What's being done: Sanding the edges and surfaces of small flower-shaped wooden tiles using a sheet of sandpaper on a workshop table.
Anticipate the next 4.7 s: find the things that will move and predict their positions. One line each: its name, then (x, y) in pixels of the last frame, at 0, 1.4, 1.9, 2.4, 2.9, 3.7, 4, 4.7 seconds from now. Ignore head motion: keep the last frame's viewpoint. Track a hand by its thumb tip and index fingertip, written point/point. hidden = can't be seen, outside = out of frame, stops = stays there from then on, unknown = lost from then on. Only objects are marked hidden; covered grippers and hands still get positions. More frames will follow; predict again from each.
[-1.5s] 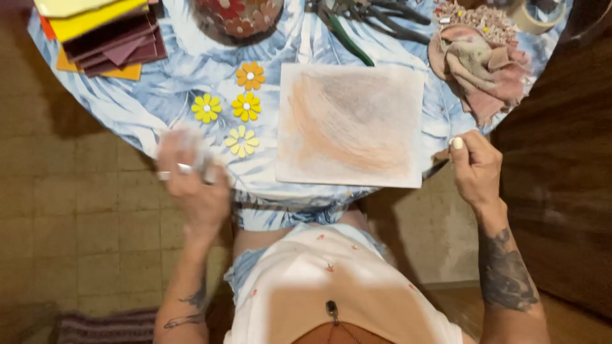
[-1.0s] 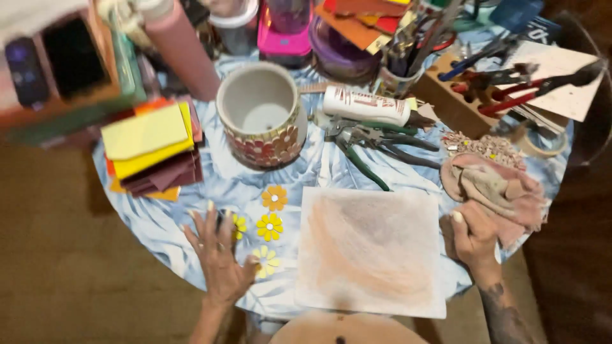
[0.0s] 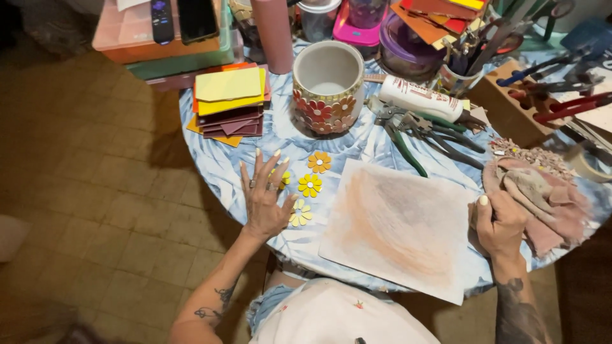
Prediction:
left hand: (297, 194)/(288, 162) (356, 283)/(371, 251) (355, 278)/(367, 250) (348, 279)/(368, 252) (376, 213)/(373, 185) (392, 186)/(394, 179) (382, 241)/(381, 223) (362, 276)/(373, 236)
right hand: (485, 197)/(486, 212) (357, 196)/(364, 200) (414, 241)/(417, 231) (364, 196)/(371, 194) (399, 183)/(401, 200) (395, 179)/(394, 196) (414, 215)/(423, 220) (364, 199)/(372, 199)

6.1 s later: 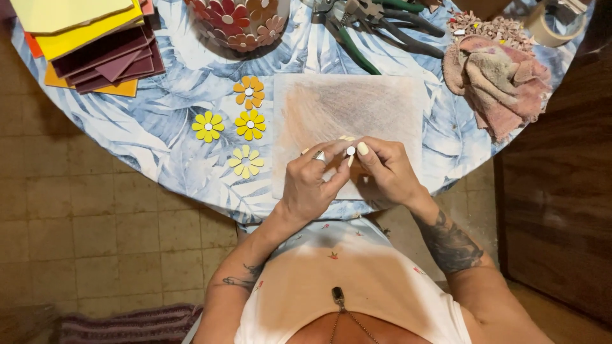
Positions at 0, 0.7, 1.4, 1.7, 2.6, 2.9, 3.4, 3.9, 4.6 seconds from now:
small round white tile: (350, 151) hidden hidden (352, 151) (343, 157) hidden hidden hidden (346, 131)
left hand: (346, 158)/(350, 141) (335, 209)/(336, 179) (336, 224)/(335, 181) (341, 181)/(339, 148) (339, 165)/(343, 150) (345, 196)/(339, 175) (337, 215)/(342, 177) (341, 199)/(338, 171) (344, 139)/(351, 119)
right hand: (357, 143)/(355, 166) (376, 162)/(381, 163) (391, 158)/(390, 154) (352, 156)/(360, 161) (347, 153)/(347, 170) (379, 160)/(387, 162) (314, 95)/(320, 96) (384, 127)/(373, 122) (352, 128)/(334, 142)

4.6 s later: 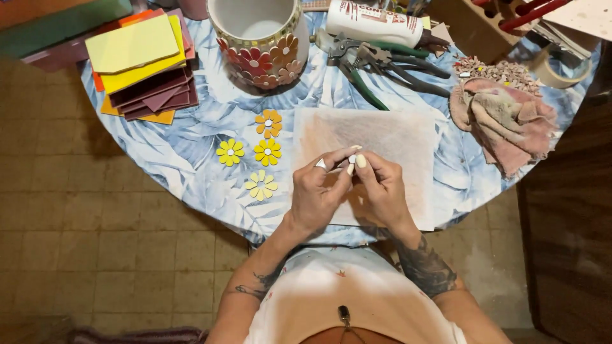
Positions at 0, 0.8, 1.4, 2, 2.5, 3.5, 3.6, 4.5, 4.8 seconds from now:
small round white tile: (352, 159) (346, 166) (339, 173) (341, 180) hidden hidden hidden (347, 175) (346, 178)
left hand: (349, 165)/(356, 148) (343, 174)/(349, 155) (339, 180)/(342, 161) (339, 185)/(344, 168) (350, 214)/(341, 197) (348, 234)/(343, 199) (348, 207)/(339, 194) (343, 186)/(346, 164) (343, 185)/(346, 167)
right hand: (358, 156)/(341, 168) (360, 160)/(340, 175) (346, 166)/(332, 174) (336, 172)/(335, 191) (379, 185)/(386, 184) (434, 157)/(429, 158) (386, 165)/(396, 162) (355, 173)/(346, 188) (356, 175)/(351, 196)

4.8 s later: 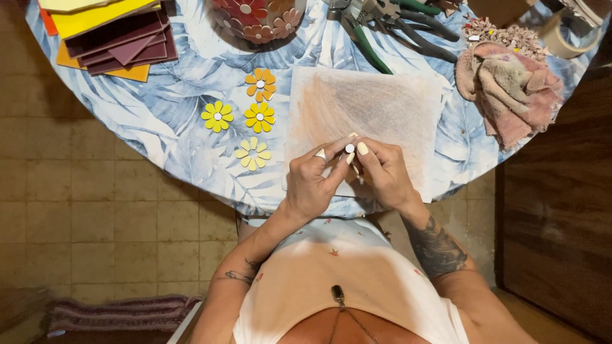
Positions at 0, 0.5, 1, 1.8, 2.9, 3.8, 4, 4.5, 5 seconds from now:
small round white tile: (349, 148) hidden hidden (349, 152) hidden (361, 152) (360, 151) hidden hidden
left hand: (347, 155)/(351, 136) (347, 193)/(344, 166) (341, 206)/(344, 168) (351, 158)/(347, 144) (350, 204)/(347, 165) (361, 162)/(357, 150) (360, 158)/(357, 150) (350, 187)/(346, 169) (359, 199)/(352, 165)
right hand: (360, 145)/(353, 168) (391, 159)/(399, 161) (313, 85)/(327, 94) (354, 149)/(356, 167) (320, 87)/(330, 90) (366, 149)/(365, 168) (364, 147)/(363, 165) (340, 102)/(349, 103) (383, 167)/(387, 163)

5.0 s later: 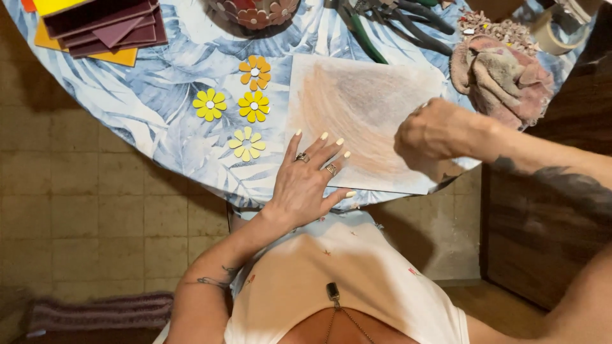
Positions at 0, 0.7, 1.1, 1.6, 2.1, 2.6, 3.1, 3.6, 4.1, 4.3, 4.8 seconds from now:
small round white tile: hidden (344, 147) (343, 152) (344, 152) (344, 151) (344, 150) (337, 178) hidden hidden hidden (359, 132)
left hand: (354, 192)/(347, 157) (344, 156)/(345, 137) (341, 158)/(346, 140) (342, 192)/(340, 160) (346, 195)/(341, 162) (343, 164)/(343, 145) (338, 186)/(338, 172) (350, 213)/(353, 182) (345, 209)/(351, 172) (348, 201)/(349, 168) (355, 144)/(362, 122)
right hand: (378, 160)/(382, 156) (347, 142)/(346, 161) (346, 151)/(344, 161) (327, 117)/(332, 119) (435, 140)/(425, 137) (347, 149)/(340, 166) (337, 175)/(334, 195) (366, 165)/(372, 166) (363, 122)/(371, 118) (410, 146)/(415, 133) (361, 130)/(352, 149)

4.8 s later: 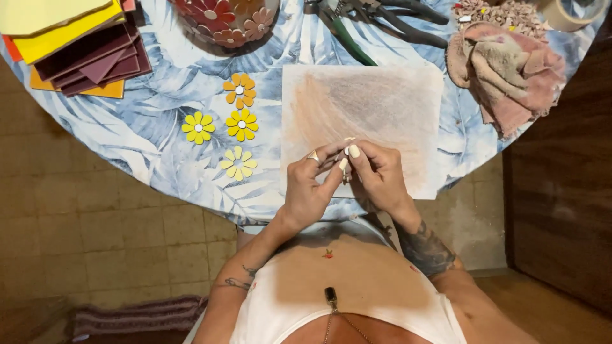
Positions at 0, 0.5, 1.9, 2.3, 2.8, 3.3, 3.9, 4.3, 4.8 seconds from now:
small round white tile: (347, 150) (343, 155) (332, 166) (331, 166) (331, 165) (330, 164) (327, 168) (326, 171) (286, 173)
left hand: (344, 163)/(348, 140) (338, 164)/(342, 145) (331, 175)/(332, 154) (329, 190)/(327, 174) (331, 195)/(326, 172) (327, 175)/(323, 161) (325, 176)/(324, 165) (323, 179)/(321, 167) (256, 193)/(254, 173)
right hand: (349, 148)/(342, 167) (356, 154)/(335, 166) (332, 166)/(329, 182) (337, 138)/(342, 139) (398, 154)/(401, 148) (336, 161)/(326, 172) (332, 168)/(326, 177) (337, 166)/(326, 171) (286, 176)/(292, 164)

